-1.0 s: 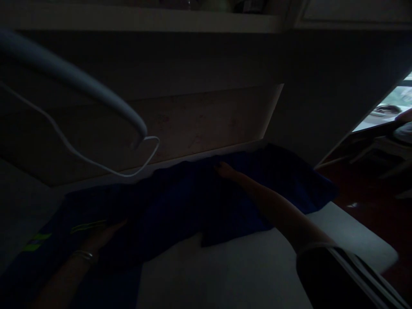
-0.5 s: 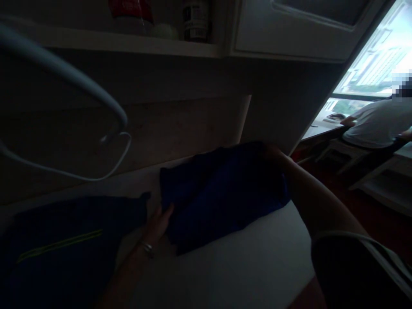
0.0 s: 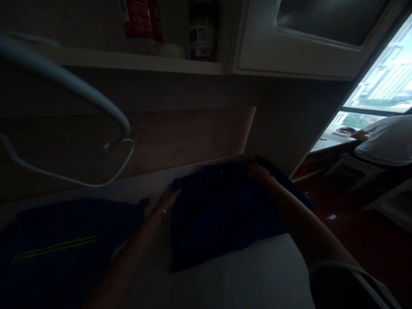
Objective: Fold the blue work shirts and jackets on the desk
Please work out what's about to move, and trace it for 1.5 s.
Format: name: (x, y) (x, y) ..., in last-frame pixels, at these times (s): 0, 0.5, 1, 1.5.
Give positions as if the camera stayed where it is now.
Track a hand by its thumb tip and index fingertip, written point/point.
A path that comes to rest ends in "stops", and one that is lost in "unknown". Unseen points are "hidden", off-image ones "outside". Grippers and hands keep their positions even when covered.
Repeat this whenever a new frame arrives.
dark navy folded garment: (229, 212) (227, 214) (221, 217) (219, 211)
left hand: (181, 189)/(179, 194) (184, 187)/(181, 188) (180, 186)/(182, 188) (171, 178)/(173, 178)
right hand: (247, 173)/(245, 168) (246, 167)/(245, 165) (246, 183)/(242, 179) (237, 161)/(238, 159)

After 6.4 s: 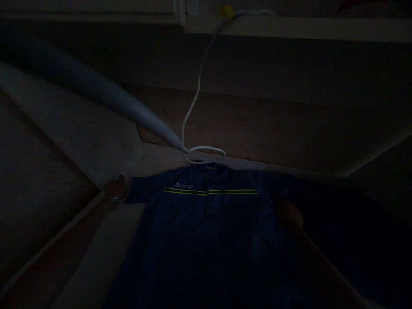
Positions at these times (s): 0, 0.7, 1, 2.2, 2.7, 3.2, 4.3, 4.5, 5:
blue work shirt with neon stripes: (206, 236) (209, 238) (208, 233) (199, 242) (191, 242) (190, 239) (208, 236) (205, 233) (209, 233)

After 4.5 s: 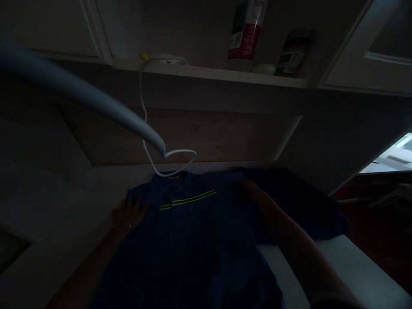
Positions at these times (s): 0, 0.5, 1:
blue work shirt with neon stripes: (183, 245) (184, 242) (178, 237)
left hand: (146, 205)/(140, 199) (208, 194)/(207, 190) (227, 199)/(222, 189)

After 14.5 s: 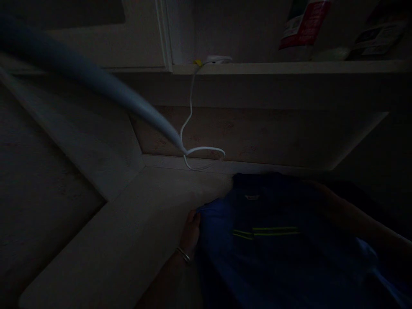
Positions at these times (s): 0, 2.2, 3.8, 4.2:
dark navy folded garment: (283, 182) (283, 182) hidden (295, 224)
blue work shirt with neon stripes: (274, 262) (143, 206) (170, 197) (170, 197)
left hand: (201, 210)/(204, 209) (127, 167)/(133, 163) (204, 214)/(207, 212) (244, 202)/(243, 200)
right hand: (307, 201)/(300, 188) (166, 195)/(167, 187) unknown

